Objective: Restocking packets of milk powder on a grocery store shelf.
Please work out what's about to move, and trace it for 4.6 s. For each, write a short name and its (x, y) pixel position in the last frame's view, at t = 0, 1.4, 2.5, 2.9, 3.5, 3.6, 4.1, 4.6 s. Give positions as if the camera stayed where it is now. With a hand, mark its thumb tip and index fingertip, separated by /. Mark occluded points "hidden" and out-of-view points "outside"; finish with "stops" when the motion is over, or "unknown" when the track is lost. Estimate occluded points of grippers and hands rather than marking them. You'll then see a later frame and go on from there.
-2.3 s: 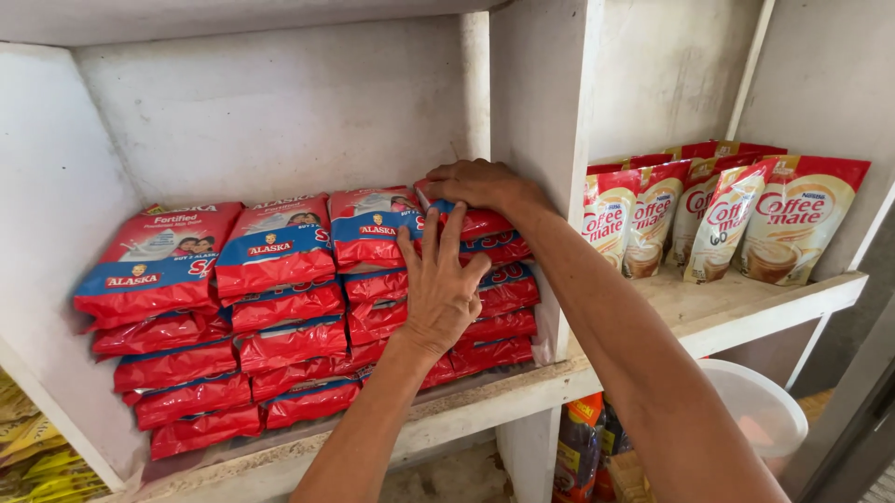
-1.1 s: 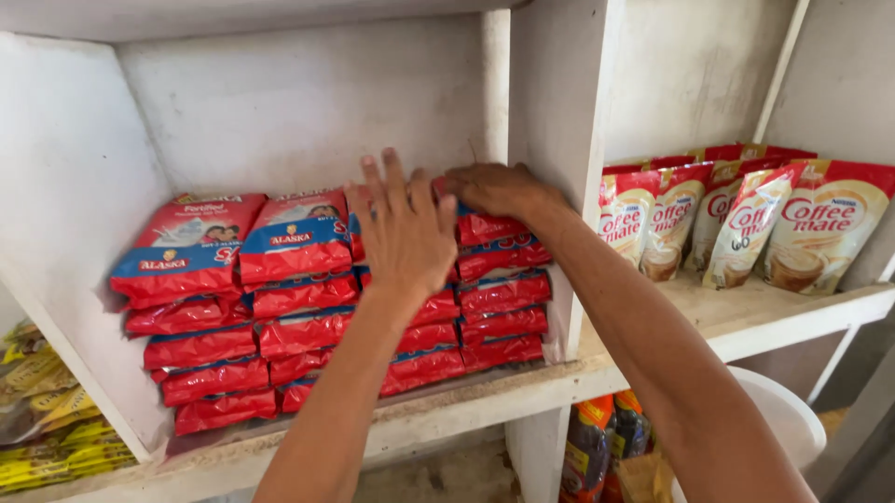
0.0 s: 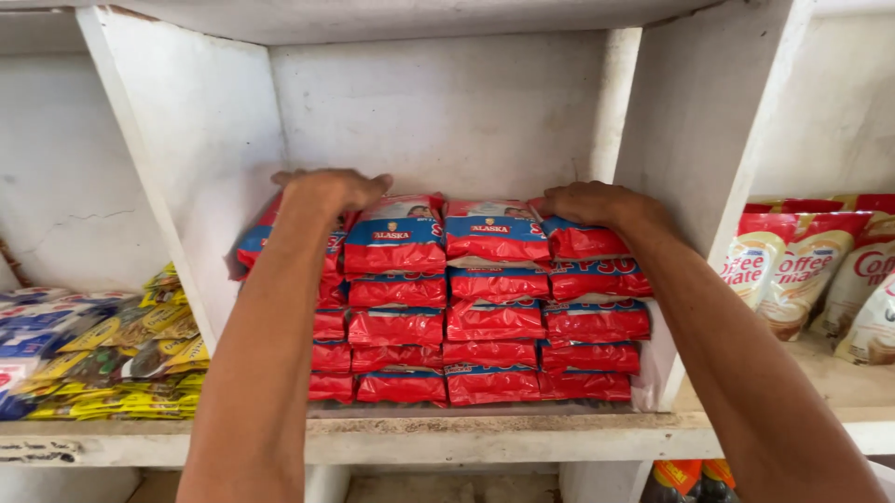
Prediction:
left hand: (391, 180)/(353, 185) (305, 276)/(334, 210) (463, 203)/(458, 188) (459, 183)/(447, 184) (394, 194)/(377, 193) (395, 193)/(378, 193) (366, 230)/(358, 180) outside
right hand: (536, 207)/(543, 206) (497, 223)/(504, 207) (495, 210)/(496, 201) (512, 189)/(518, 202) (553, 194)/(565, 195) (547, 204)/(557, 198) (564, 181)/(575, 188) (368, 461)/(426, 495)

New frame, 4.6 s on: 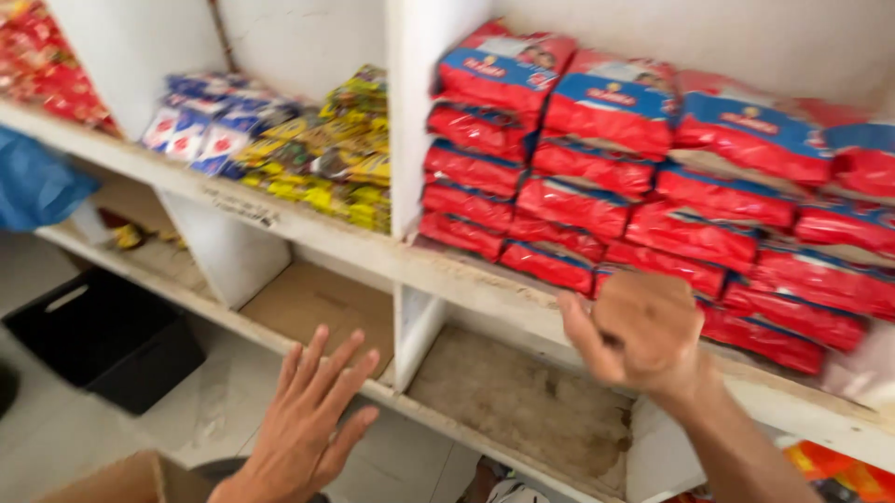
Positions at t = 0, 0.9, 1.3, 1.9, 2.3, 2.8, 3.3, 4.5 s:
left hand: (370, 414)/(370, 355) outside outside outside outside outside outside outside
right hand: (565, 290)/(617, 338) outside outside outside outside outside outside outside

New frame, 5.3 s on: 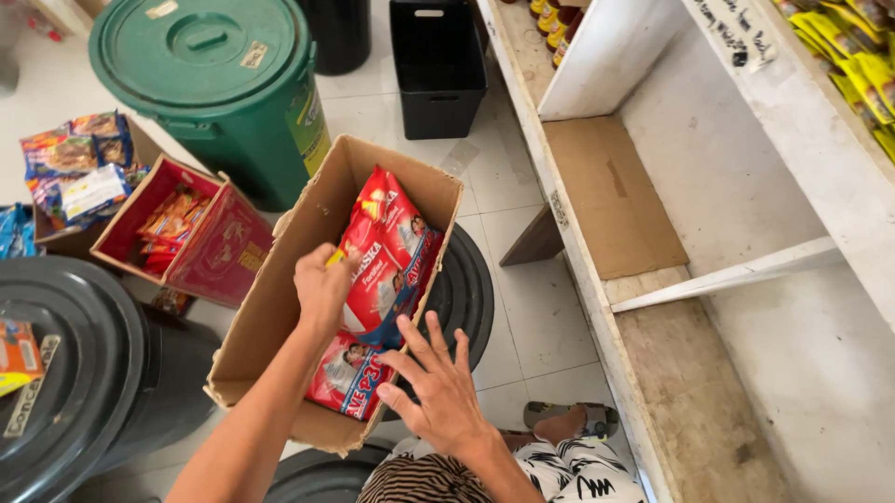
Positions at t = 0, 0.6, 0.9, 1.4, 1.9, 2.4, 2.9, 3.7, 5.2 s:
red Alaska milk powder twin pack: (383, 258) (368, 255) (367, 225) (294, 204) (316, 270) (296, 285) (318, 283) (309, 292) (385, 314)
left hand: (355, 255)/(352, 262) (349, 226)/(344, 233) (352, 180)/(343, 203) (312, 198)/(298, 203) (341, 282)/(335, 272) (294, 310)/(301, 277) (305, 305)/(297, 263) (292, 312)/(302, 304) (388, 335)/(383, 315)
right hand: (381, 393)/(383, 363) (383, 389)/(387, 361) (385, 386)/(388, 360) (386, 388)/(386, 360) (384, 393)/(384, 364) (373, 389)/(377, 357) (362, 363)/(359, 345) (359, 323)/(390, 252) (433, 308)/(440, 301)

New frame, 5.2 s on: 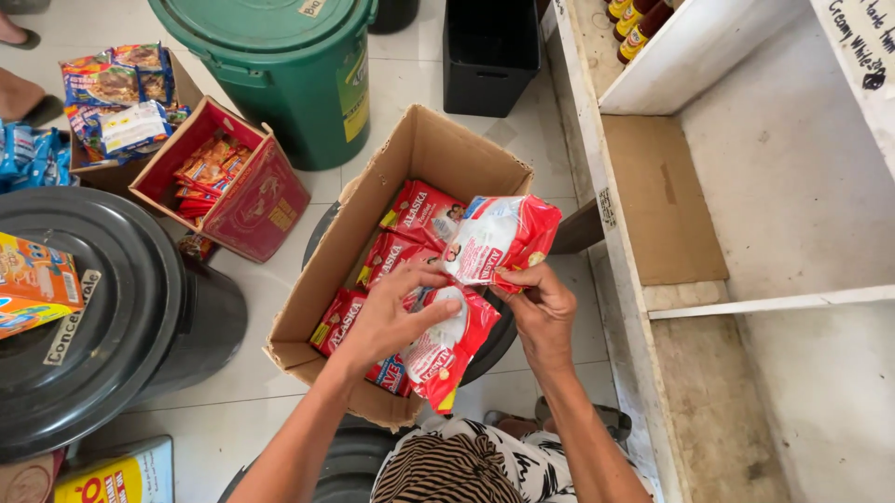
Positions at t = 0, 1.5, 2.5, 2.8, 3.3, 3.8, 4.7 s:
red Alaska milk powder twin pack: (473, 286) (464, 298) (462, 304) (455, 283) (450, 291) (458, 287) (442, 298)
left hand: (453, 308)/(444, 286) (464, 320)/(444, 307) (445, 312)/(426, 300) (392, 285)/(381, 273) (408, 332)/(384, 321) (426, 380)/(411, 379) (419, 312)/(416, 311)
right hand: (498, 286)/(507, 279) (486, 319)/(508, 288) (473, 313)/(473, 300) (497, 307)/(499, 300) (500, 279)/(492, 282) (516, 264)/(504, 260) (476, 243)/(467, 252)

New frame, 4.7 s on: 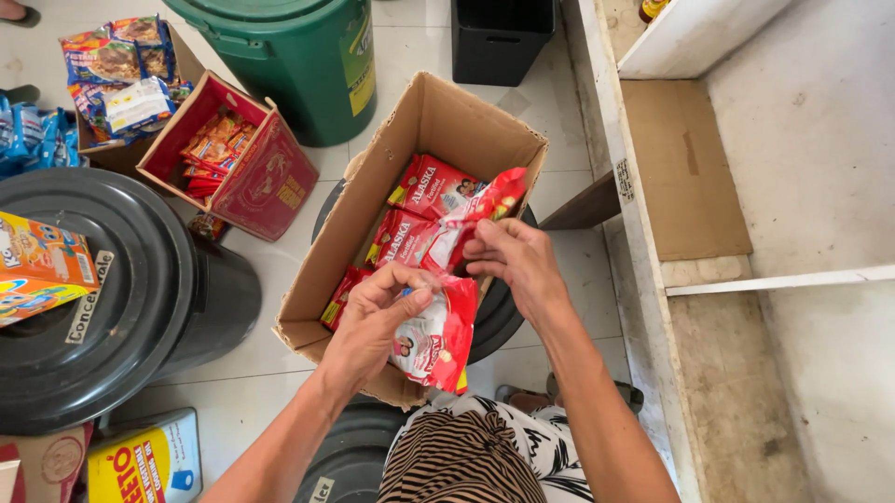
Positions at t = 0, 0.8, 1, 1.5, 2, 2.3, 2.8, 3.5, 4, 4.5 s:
red Alaska milk powder twin pack: (450, 279) (449, 272) (453, 274) (453, 253) (453, 253) (452, 254) (456, 251) (465, 277) (462, 258) (523, 288)
strip of clear tape: hidden hidden (426, 253) (375, 212) (310, 207) (323, 217) (327, 202) (347, 198) (396, 211) (396, 211)
left hand: (426, 293)/(424, 292) (428, 268)/(428, 270) (427, 271)/(429, 272) (380, 244)/(386, 239) (316, 211)/(320, 210) (323, 218)/(323, 211) (322, 217)/(313, 218) (330, 219)/(321, 222) (383, 222)/(414, 209) (465, 265)/(475, 262)
right hand: (486, 223)/(476, 233) (463, 262)/(472, 249) (471, 254)/(476, 256) (501, 237)/(501, 242) (500, 237)/(503, 242) (500, 238)/(502, 241) (500, 238)/(503, 241) (485, 244)/(490, 248) (518, 196)/(525, 197) (608, 310)/(611, 308)

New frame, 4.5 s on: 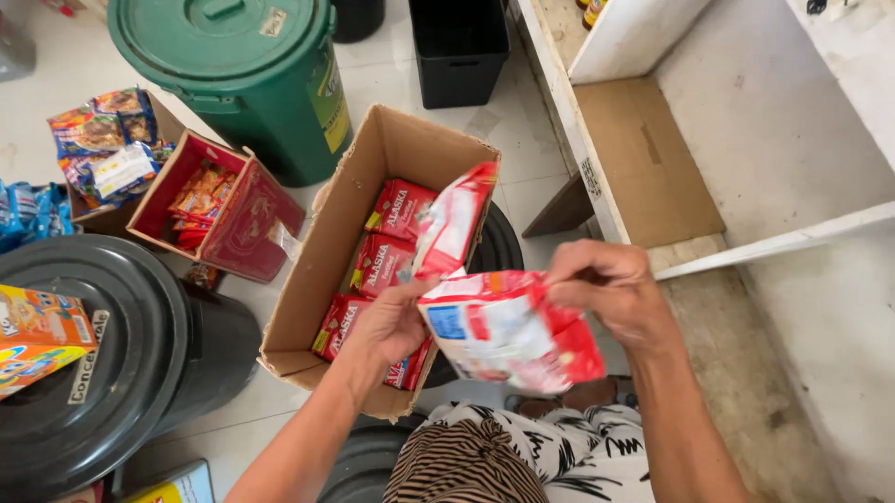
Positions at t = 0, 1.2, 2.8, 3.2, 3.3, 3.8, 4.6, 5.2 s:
red Alaska milk powder twin pack: (482, 293) (466, 273) (454, 291) (456, 290) (454, 289) (463, 311) (464, 299) (463, 294)
yellow-handled scissors: hidden hidden hidden hidden hidden (437, 282) (487, 249) (488, 138)
left hand: (431, 280)/(442, 276) (434, 288)/(421, 254) unknown
right hand: (553, 301)/(556, 298) (524, 284)/(533, 272) (504, 276)/(511, 275) (505, 276)/(514, 272) (503, 274)/(512, 269) (473, 295)/(471, 270) (484, 278)/(489, 266) (468, 185)/(452, 189)

